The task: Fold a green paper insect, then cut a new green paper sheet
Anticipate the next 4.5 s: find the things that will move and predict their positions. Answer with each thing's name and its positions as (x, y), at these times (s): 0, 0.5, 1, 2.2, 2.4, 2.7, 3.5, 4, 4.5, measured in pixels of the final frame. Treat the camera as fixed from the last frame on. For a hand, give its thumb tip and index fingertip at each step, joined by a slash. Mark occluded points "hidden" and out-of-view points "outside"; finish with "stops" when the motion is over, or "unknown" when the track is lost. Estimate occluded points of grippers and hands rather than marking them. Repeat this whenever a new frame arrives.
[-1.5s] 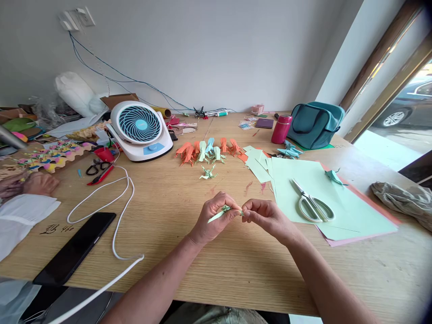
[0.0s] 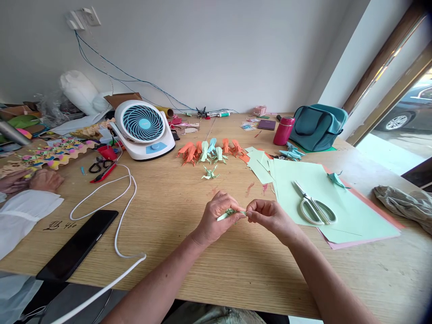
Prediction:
right hand: (245, 212)/(248, 218) (245, 212)/(248, 217) (246, 211)/(249, 217) (246, 210)/(246, 211) (243, 211)/(245, 213) (246, 210)/(245, 214) (245, 210)/(245, 209) (247, 209)/(249, 216) (241, 216)/(241, 208)

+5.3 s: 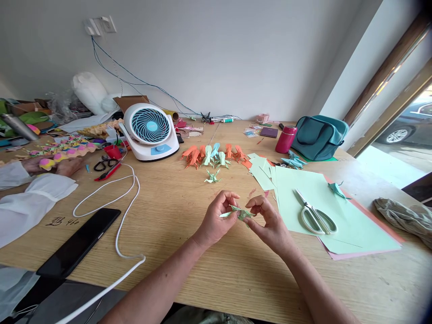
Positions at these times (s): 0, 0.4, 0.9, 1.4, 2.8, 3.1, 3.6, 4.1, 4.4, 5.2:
light green origami insect: (239, 213) (239, 215) (249, 210) (246, 214) (234, 218) (236, 214) stops
left hand: (241, 212)/(239, 201) (243, 213)/(241, 203) (240, 213)/(248, 200) (247, 218)/(243, 209) (243, 210)/(241, 211) (247, 214)/(240, 217) (249, 217)/(246, 217) (248, 221)/(253, 208) (246, 214)/(250, 206) (247, 214)/(250, 211)
right hand: (245, 216)/(248, 210) (242, 216)/(241, 215) (248, 212)/(246, 218) (247, 216)/(252, 206) (249, 211)/(246, 211) (250, 212)/(247, 214) (252, 217)/(251, 219) stops

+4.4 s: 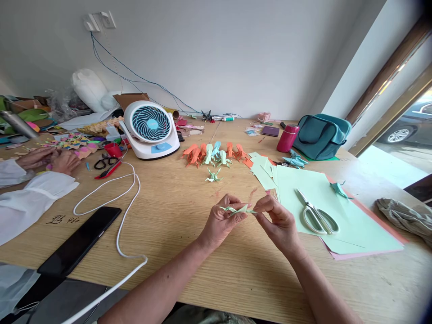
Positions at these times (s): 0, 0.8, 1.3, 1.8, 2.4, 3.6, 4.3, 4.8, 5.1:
left hand: (248, 214)/(252, 205) (249, 213)/(252, 211) (250, 212)/(248, 216) (250, 214)/(251, 213) (250, 213)/(250, 213) (247, 211)/(245, 214) (249, 215)/(250, 214) (250, 216)/(249, 217) (251, 218)/(250, 217)
right hand: (255, 213)/(256, 216) (255, 212)/(254, 216) (254, 212)/(252, 215) (255, 212)/(254, 216) (255, 213)/(251, 215) (252, 211)/(253, 216) (250, 213)/(250, 220) (250, 215)/(251, 222) (249, 215)/(251, 223)

